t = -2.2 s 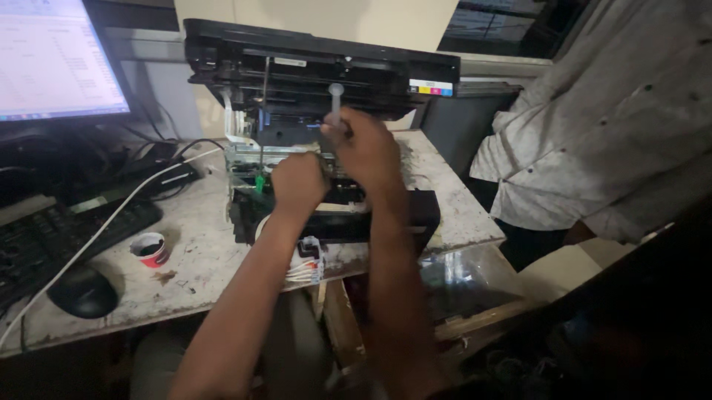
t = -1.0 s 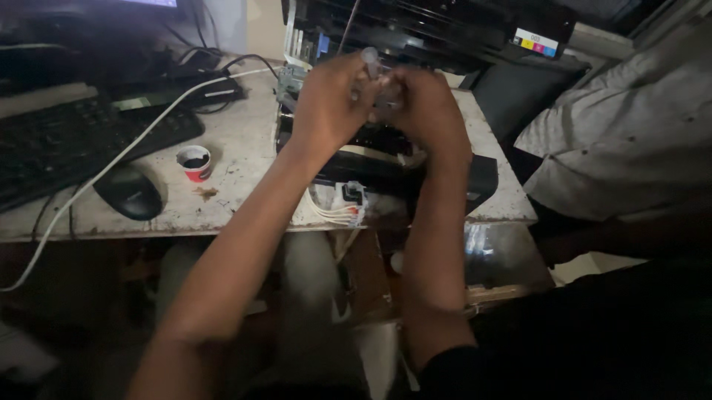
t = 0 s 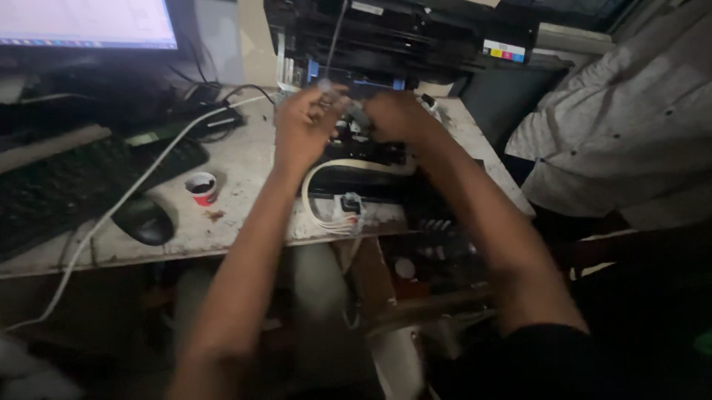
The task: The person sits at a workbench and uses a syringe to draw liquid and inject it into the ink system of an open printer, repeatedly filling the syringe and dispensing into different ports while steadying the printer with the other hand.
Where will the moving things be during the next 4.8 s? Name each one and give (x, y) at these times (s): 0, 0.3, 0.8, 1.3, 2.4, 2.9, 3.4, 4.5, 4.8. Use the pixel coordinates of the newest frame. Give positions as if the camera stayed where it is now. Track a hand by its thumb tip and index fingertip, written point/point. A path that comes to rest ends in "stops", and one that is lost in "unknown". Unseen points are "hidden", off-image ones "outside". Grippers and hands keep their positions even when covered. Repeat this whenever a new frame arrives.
left hand: (346, 102)/(345, 89) (335, 99)/(333, 92) (337, 101)/(334, 95) (340, 105)/(338, 97) (332, 107)/(331, 106) (325, 108)/(319, 115) (329, 109)/(324, 118) (342, 108)/(341, 102) (341, 106)/(341, 99)
right hand: (376, 135)/(376, 122) (369, 137)/(368, 128) (372, 137)/(363, 125) stops

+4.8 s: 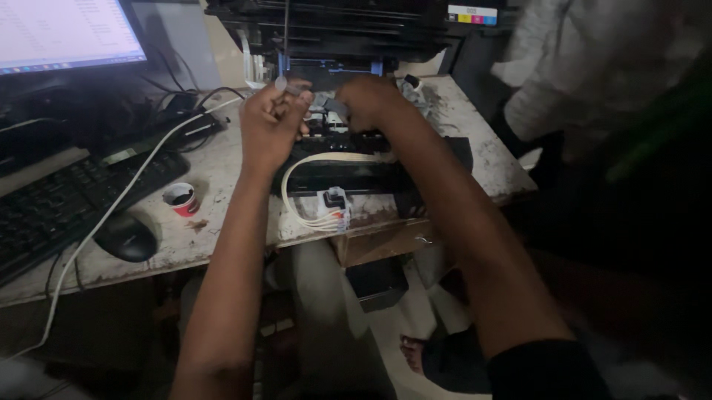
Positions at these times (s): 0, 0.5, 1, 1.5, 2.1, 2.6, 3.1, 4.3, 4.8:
clear plastic syringe: (319, 100) (321, 101) (317, 102) (315, 103) (305, 97) (339, 61) (366, 68) (364, 73) (362, 83)
left hand: (308, 96)/(308, 89) (309, 96)/(309, 89) (308, 97)/(308, 90) (307, 99)/(306, 93) (304, 96)/(302, 92) (229, 113)/(224, 108) (234, 156)/(233, 146) (240, 154)/(243, 148) (240, 155)/(243, 147)
right hand: (354, 129)/(347, 117) (351, 129)/(344, 111) (344, 124)/(345, 113) (346, 127)/(343, 117) (322, 128)/(322, 103) (330, 86)/(328, 73) (385, 27)/(374, 83) (370, 38)/(365, 68) (358, 49)/(364, 66)

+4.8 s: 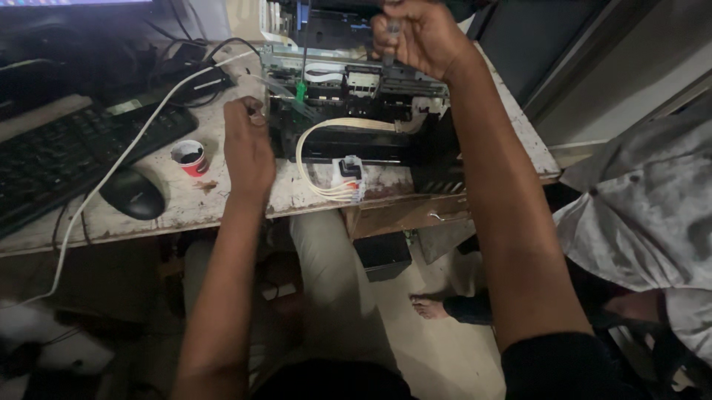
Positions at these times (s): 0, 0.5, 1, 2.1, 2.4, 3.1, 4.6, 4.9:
clear plastic syringe: (390, 42) (390, 33) (390, 29) (344, 98) (343, 101) (349, 98) (343, 105) (343, 106)
right hand: (389, 1)/(394, 22) (382, 19)/(392, 11) (370, 60)/(375, 50) (379, 86)/(372, 80) (378, 83)/(373, 81) (382, 88)/(385, 76) (381, 93)/(385, 77) (378, 91)/(369, 76)

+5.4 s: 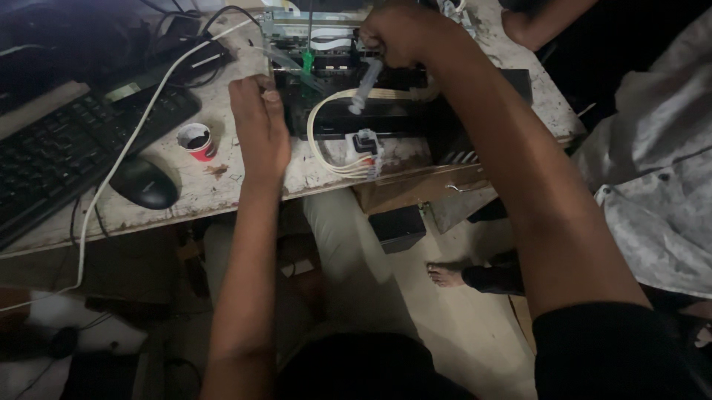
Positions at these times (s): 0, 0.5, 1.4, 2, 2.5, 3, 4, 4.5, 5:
clear plastic syringe: (367, 84) (364, 82) (373, 55) (364, 60) (362, 69) (334, 53) (318, 63) (327, 67) (326, 63)
left hand: (271, 88)/(271, 84) (272, 90)/(268, 82) (369, 80)/(373, 50) (376, 79)/(355, 74) (369, 85)/(354, 80) (303, 66)/(287, 58) (287, 108)/(272, 109) (291, 107)/(280, 116) (291, 109)/(282, 116)
right hand: (398, 59)/(386, 49) (393, 59)/(375, 48) (385, 48)/(387, 34) (380, 59)/(372, 43) (381, 56)/(370, 50) (373, 26)/(362, 26) (372, 19)/(371, 16) (385, 27)/(378, 20) (384, 20)/(378, 15)

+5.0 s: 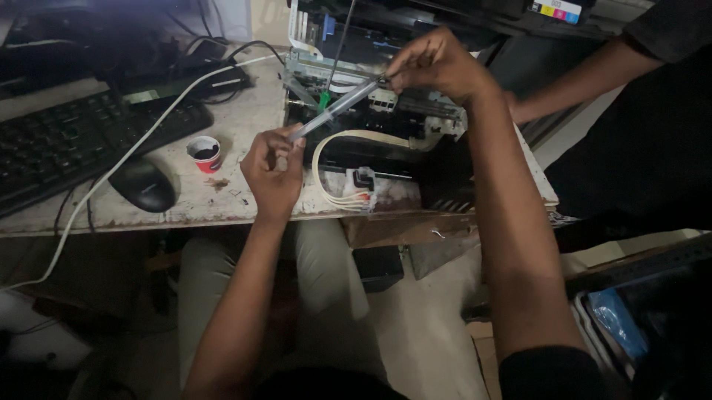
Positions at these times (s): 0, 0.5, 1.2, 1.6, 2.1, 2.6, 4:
left hand: (299, 141)/(290, 145) (300, 142)/(292, 146) (301, 143)/(295, 143) (300, 148)/(304, 130) stops
right hand: (394, 80)/(389, 75) (390, 72)/(385, 66) (391, 73)/(386, 67) (389, 74)/(385, 69) (385, 75)/(381, 71) (383, 78)/(379, 77) (376, 93)/(370, 86)

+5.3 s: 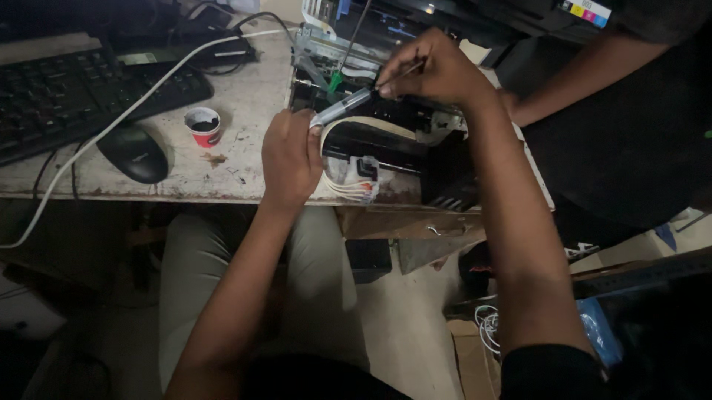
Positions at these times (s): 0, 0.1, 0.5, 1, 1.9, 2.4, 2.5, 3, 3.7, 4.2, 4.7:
thin dark ink tube: (403, 73) (402, 73) (397, 73) (396, 72) (400, 69) (398, 71) (399, 71) (397, 73) (392, 65) (390, 83) (395, 73)
left hand: (315, 125)/(313, 114) (315, 125)/(313, 114) (315, 127)/(315, 115) (315, 130)/(316, 117) (317, 123)/(314, 117) (314, 126)/(311, 115) (314, 126)/(313, 116) (315, 126)/(312, 116) (325, 135)/(320, 125) (332, 139)/(325, 130) (326, 143)/(322, 129)
right hand: (381, 92)/(378, 83) (382, 94)/(378, 84) (378, 89)/(374, 82) (377, 85)/(373, 82) (384, 84)/(380, 73) (377, 84)/(374, 79) (376, 85)/(373, 79) (378, 88)/(374, 81) (373, 98)/(370, 68) (365, 116)/(355, 94) (376, 98)/(366, 76)

